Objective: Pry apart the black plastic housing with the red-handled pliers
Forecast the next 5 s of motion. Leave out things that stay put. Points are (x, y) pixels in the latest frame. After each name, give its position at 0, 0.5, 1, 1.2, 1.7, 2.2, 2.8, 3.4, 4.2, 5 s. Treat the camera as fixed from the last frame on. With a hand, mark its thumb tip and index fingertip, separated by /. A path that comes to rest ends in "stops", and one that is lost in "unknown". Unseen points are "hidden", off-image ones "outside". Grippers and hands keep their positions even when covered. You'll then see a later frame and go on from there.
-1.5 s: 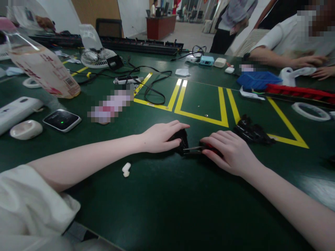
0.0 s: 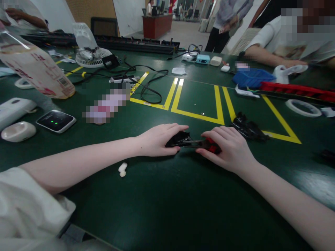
left hand: (178, 148)/(190, 128) (179, 152)/(192, 134) (180, 152)/(193, 136) (180, 152)/(190, 136) (180, 148)/(181, 138) (180, 151)/(178, 137) (181, 151)/(177, 138) (181, 150)/(177, 138) (180, 150)/(177, 138) (181, 155)/(173, 141)
right hand: (197, 149)/(202, 138) (199, 145)/(202, 136) (207, 141)/(206, 135) (208, 151)/(207, 133) (208, 153)/(209, 135) (206, 149)/(209, 134) (206, 150)/(208, 134) (206, 151)/(207, 134) (204, 155)/(207, 136) (205, 152)/(207, 138)

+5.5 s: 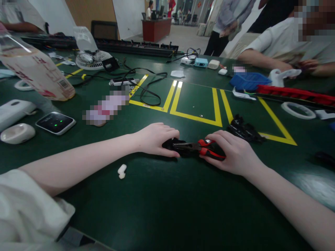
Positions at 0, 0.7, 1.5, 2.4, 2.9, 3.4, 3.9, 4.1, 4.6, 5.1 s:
left hand: (179, 157)/(175, 142) (180, 156)/(173, 143) (178, 154)/(173, 143) (179, 155)/(173, 144) (178, 156)/(173, 143) (180, 155)/(171, 144) (178, 158)/(171, 143) (179, 156)/(168, 140) (180, 156)/(162, 143) (177, 162)/(187, 132)

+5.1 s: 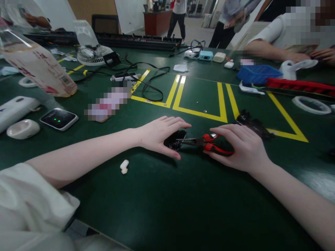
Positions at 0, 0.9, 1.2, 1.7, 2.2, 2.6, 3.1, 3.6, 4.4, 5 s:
left hand: (180, 158)/(190, 127) (180, 159)/(185, 132) (181, 158)/(184, 132) (181, 159)/(183, 133) (181, 158)/(184, 133) (181, 159)/(184, 134) (181, 159)/(186, 131) (181, 157)/(185, 129) (185, 159)/(190, 127) (185, 157)/(188, 129)
right hand: (208, 148)/(211, 132) (206, 151)/(208, 136) (209, 149)/(209, 136) (206, 150)/(207, 136) (206, 150)/(206, 135) (205, 151)/(206, 137) (205, 153)/(206, 138) (205, 151)/(207, 136) stops

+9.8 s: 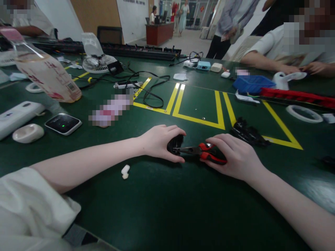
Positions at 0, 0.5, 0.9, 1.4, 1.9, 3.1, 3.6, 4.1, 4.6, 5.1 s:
small black plastic housing: (175, 145) (176, 146) (176, 146) (177, 146) (179, 147) (182, 149) stops
left hand: (183, 162)/(185, 135) (182, 162)/(188, 136) (182, 161)/(189, 135) (181, 156)/(191, 135) (179, 154)/(191, 135) (184, 159)/(181, 145) (183, 161)/(179, 147) (183, 162)/(176, 148) stops

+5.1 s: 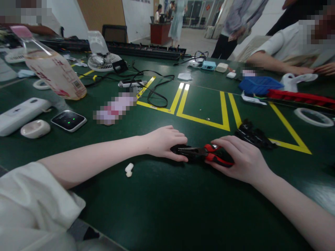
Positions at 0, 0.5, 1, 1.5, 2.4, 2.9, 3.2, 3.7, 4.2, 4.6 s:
left hand: (187, 162)/(180, 148) (187, 163)/(179, 149) (187, 161)/(181, 148) (188, 161)/(181, 148) (188, 162)/(179, 149) (187, 161)/(181, 147) (187, 160)/(181, 147) (186, 158)/(181, 144) (186, 156)/(181, 145) (186, 154)/(180, 143)

